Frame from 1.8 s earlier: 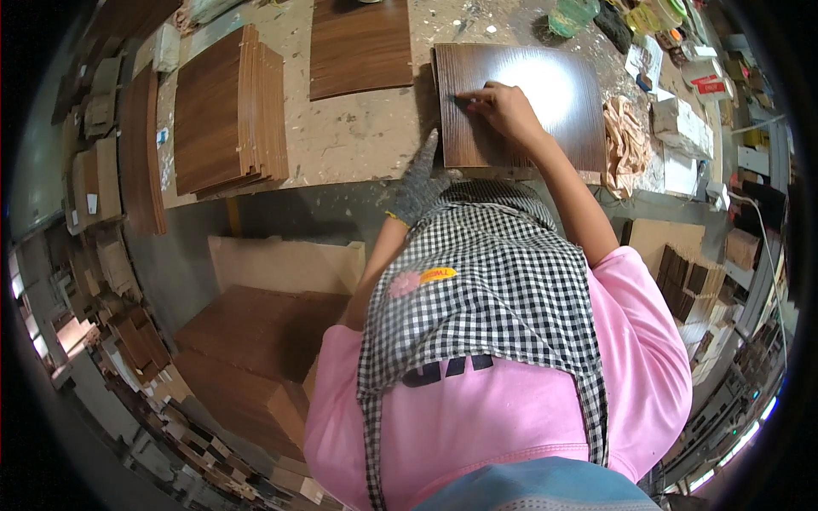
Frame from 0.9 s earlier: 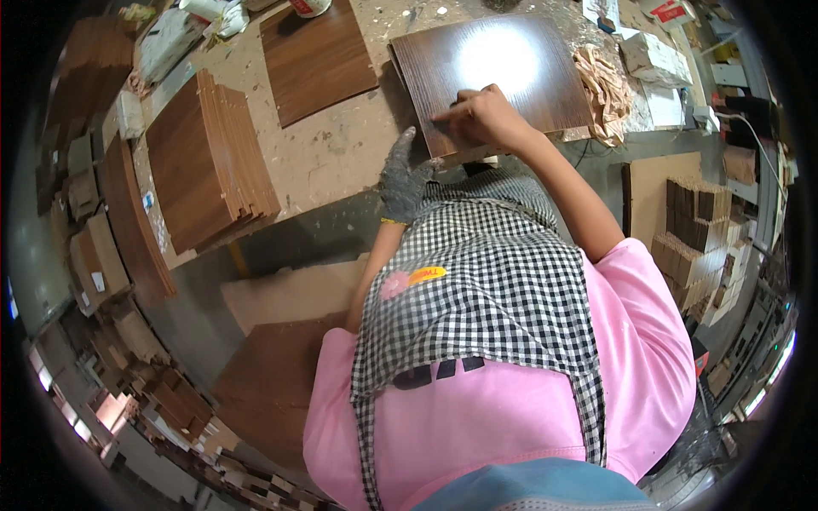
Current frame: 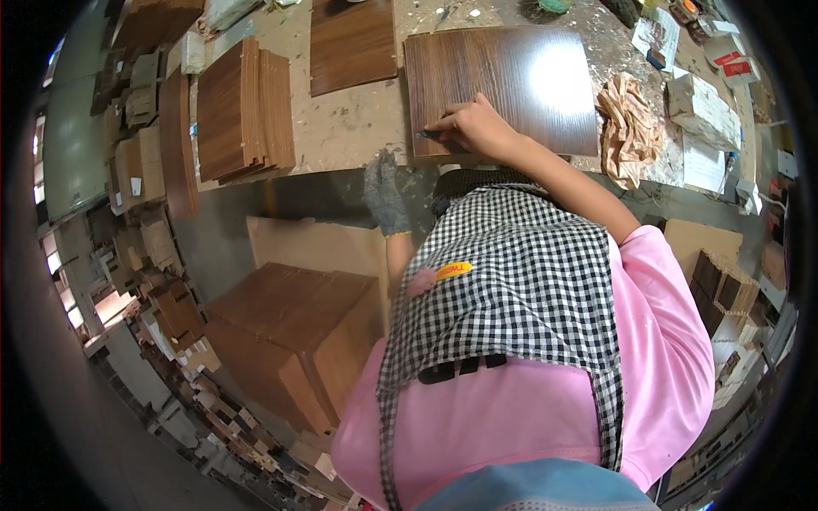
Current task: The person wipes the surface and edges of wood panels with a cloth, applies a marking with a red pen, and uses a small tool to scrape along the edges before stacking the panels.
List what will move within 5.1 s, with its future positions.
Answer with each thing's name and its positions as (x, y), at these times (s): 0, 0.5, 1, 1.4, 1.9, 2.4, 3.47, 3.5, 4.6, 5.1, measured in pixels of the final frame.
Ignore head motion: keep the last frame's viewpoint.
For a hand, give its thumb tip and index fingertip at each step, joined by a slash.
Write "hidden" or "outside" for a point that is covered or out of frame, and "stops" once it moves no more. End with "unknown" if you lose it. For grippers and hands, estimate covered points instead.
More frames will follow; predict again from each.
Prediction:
brown wood panel: (501, 92) (501, 92) (493, 82) (493, 79) (482, 84) (489, 84) (483, 102) (487, 99) (491, 97) (503, 86)
peach cloth rag: (630, 129) (630, 129) (630, 129) (630, 129) (630, 129) (630, 129) (630, 129) (630, 129) (627, 132) (418, 126)
small metal scraper blade: (429, 134) (425, 128) (435, 91) (442, 99) (416, 112) (414, 133) (420, 27) (424, 23) (438, 13) (438, 13)
left hand: (402, 166)/(390, 153) (449, 162)/(439, 155) (443, 157)/(450, 159) (449, 151)/(466, 171) (436, 159)/(425, 160) (438, 153)/(426, 152) (430, 171)/(424, 172) (432, 171)/(424, 170) (409, 172)/(390, 153) (415, 151)/(411, 138)
right hand: (448, 143)/(431, 134) (441, 134)/(426, 126) (447, 96)/(436, 85) (454, 109)/(435, 99) (425, 113)/(402, 104) (429, 138)/(408, 129) (431, 37)/(441, 32) (434, 35)/(445, 30) (631, 141)/(631, 118) (417, 142)/(398, 116)

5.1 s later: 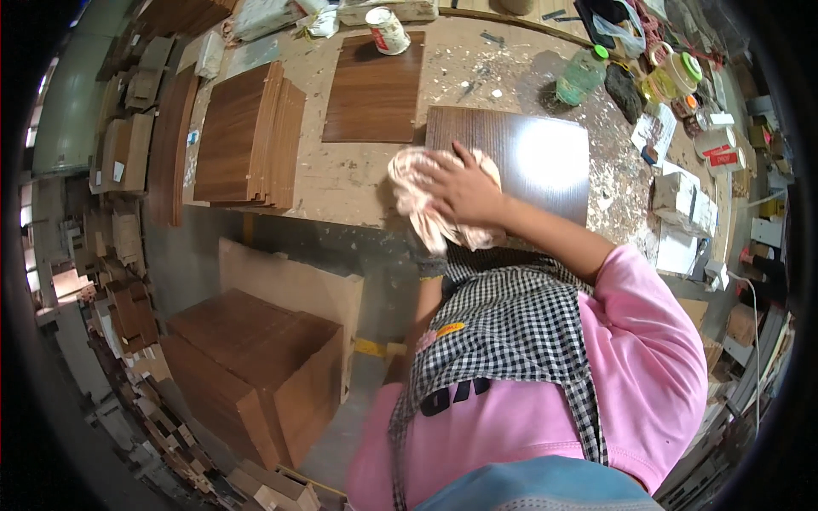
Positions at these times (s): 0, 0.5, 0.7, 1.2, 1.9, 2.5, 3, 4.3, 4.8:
peach cloth rag: (437, 195) (539, 57) (598, 80) (606, 82) (568, 76) (431, 139) (436, 125) (496, 189) (623, 228)
green-capped plastic bottle: (580, 77) (580, 84) (580, 87) (567, 69) (555, 86) (560, 73) stops
left hand: (421, 211)/(418, 197) (419, 212)/(418, 190) (421, 211)/(418, 189) (415, 214)/(411, 193) (462, 217)/(428, 227) (468, 210)/(422, 213) unknown
right hand: (428, 206)/(415, 178) (559, 47)/(553, 28) (598, 66)/(598, 49) (623, 59)/(624, 44) (577, 56)/(579, 37) (436, 119)/(425, 102) (437, 104)/(433, 86) (493, 221)/(498, 203) (630, 151)/(634, 182)

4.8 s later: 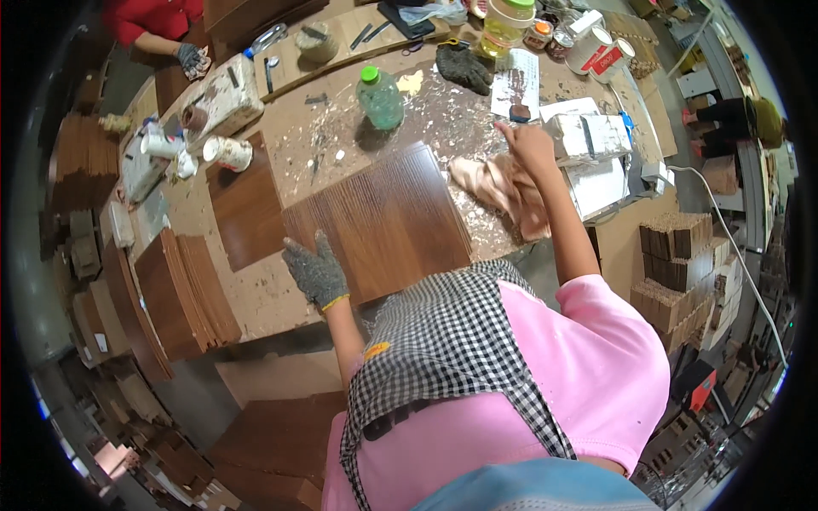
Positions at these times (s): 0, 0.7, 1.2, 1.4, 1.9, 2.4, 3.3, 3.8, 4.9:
brown wood panel: (377, 224) (377, 224) (377, 224) (390, 209) (391, 213) (385, 214) (382, 223) stops
small blue and brown sanding block: (519, 114) (466, 184) (449, 139) (465, 186) (495, 252) (424, 283) (341, 301) (396, 210) (400, 154)
left hand: (319, 236)/(285, 244) (328, 227)/(296, 219) (393, 243)/(353, 202) (417, 280)/(397, 218) (412, 271)/(391, 217) (318, 211)/(283, 189) (323, 196)/(303, 186) (314, 243)/(286, 233) (338, 244)/(304, 234)
right hand: (496, 126)/(518, 149) (471, 200)/(465, 176) (449, 145)/(450, 124) (469, 196)/(466, 172) (496, 267)/(497, 243) (435, 295)/(426, 280) (358, 306)/(342, 298) (406, 212)/(405, 194) (405, 153)/(403, 141)

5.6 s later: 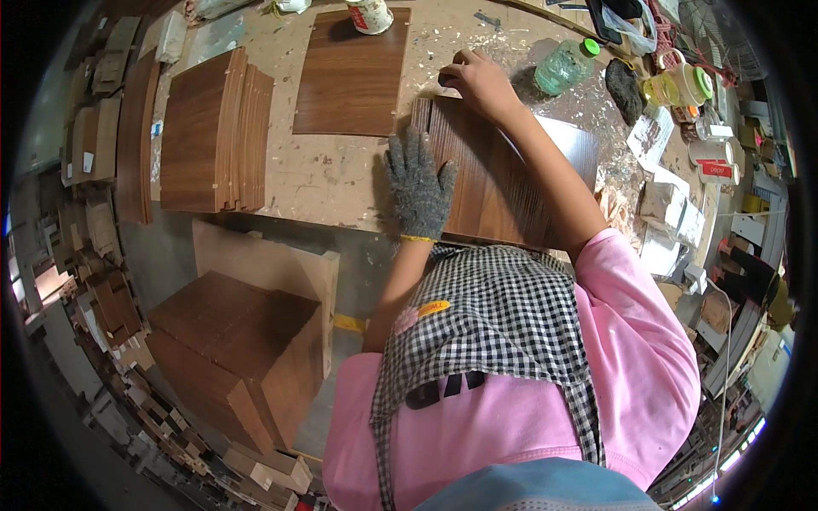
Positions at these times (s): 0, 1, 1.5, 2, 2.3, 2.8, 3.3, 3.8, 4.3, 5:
peach cloth rag: (613, 208) (613, 208) (613, 208) (613, 208) (613, 208) (611, 238) (496, 154) (625, 193) (592, 179) (612, 287)
small blue and brown sanding block: (446, 79) (423, 127) (417, 155) (467, 217) (648, 129) (642, 143) stops
left hand: (453, 165)/(422, 135) (445, 244)/(446, 241) (467, 232)/(467, 227) (464, 248)/(462, 241) (430, 233)/(441, 231) (405, 189)/(400, 188) (428, 133)/(421, 113) (427, 127)/(408, 108) (524, 127)/(508, 105) (505, 116)/(489, 83)
right hand: (449, 83)/(445, 73) (433, 129)/(428, 113) (430, 163)/(426, 140) (473, 222)/(469, 200) (634, 124)/(644, 129) (598, 221)/(608, 212) (456, 132)/(466, 118) (613, 165)/(623, 154) (578, 142)/(570, 125) (585, 272)/(589, 252)

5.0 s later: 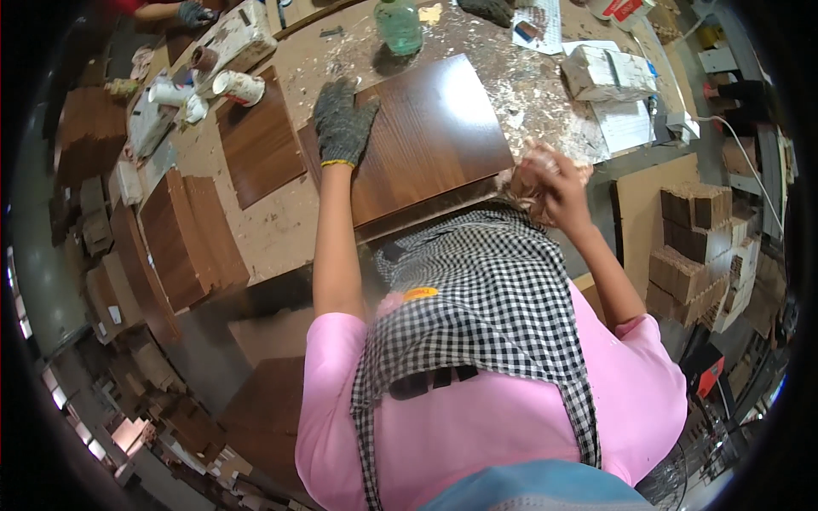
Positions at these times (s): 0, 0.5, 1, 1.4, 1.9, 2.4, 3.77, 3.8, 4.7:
brown wood panel: (412, 138) (415, 142) (415, 142) (418, 135) (407, 138) (387, 128) (393, 124) (384, 128) (402, 164)
peach cloth rag: (543, 179) (438, 189) (419, 201) (360, 224) (454, 112) (446, 75) (310, 175) (343, 144) (499, 120)
left hand: (376, 97)/(350, 81) (348, 122)/(322, 113) (350, 122)/(324, 110) (353, 117)/(328, 107) (339, 138)/(298, 131) (320, 157)/(292, 159) (321, 185)/(299, 167) (328, 184)/(306, 165) (354, 247)/(339, 236)
right hand: (541, 185)/(528, 163) (466, 192)/(445, 169) (455, 194)/(428, 172) (388, 223)/(358, 212) (488, 101)/(493, 85) (484, 76)/(479, 61) (387, 101)/(378, 84) (423, 77)/(422, 62) (514, 89)/(506, 83)

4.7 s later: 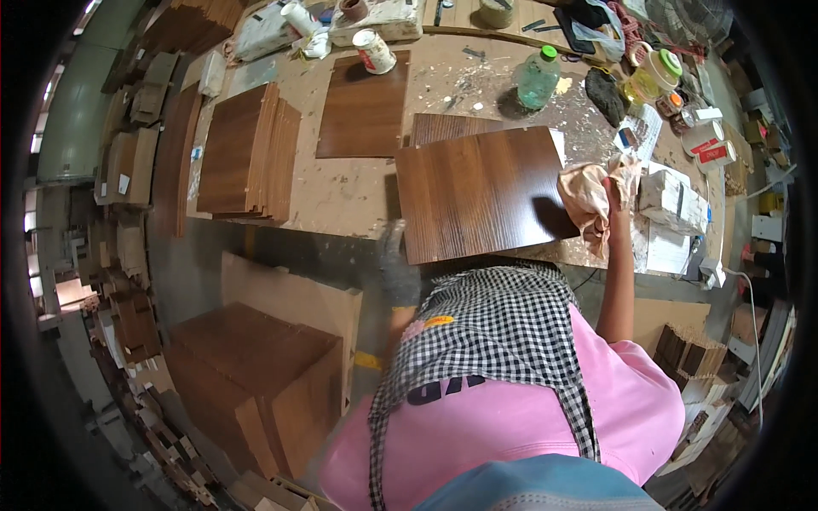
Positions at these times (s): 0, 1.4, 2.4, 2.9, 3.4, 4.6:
brown wood panel: (483, 194) (486, 186) (485, 188) (497, 163) (506, 159) (484, 177)
peach cloth rag: (594, 198) (391, 131) (545, 163) (598, 134) (384, 191) (533, 67)
left hand: (409, 241)/(400, 225) (422, 239)/(418, 231) (431, 245)/(423, 230) (431, 192)/(427, 181) (429, 182)/(424, 163) (410, 209)/(407, 190)
right hand: (602, 181)/(597, 172) (386, 123)/(405, 127) (549, 171)/(570, 157) (602, 123)/(600, 116) (397, 185)/(396, 173) (541, 69)/(544, 49)

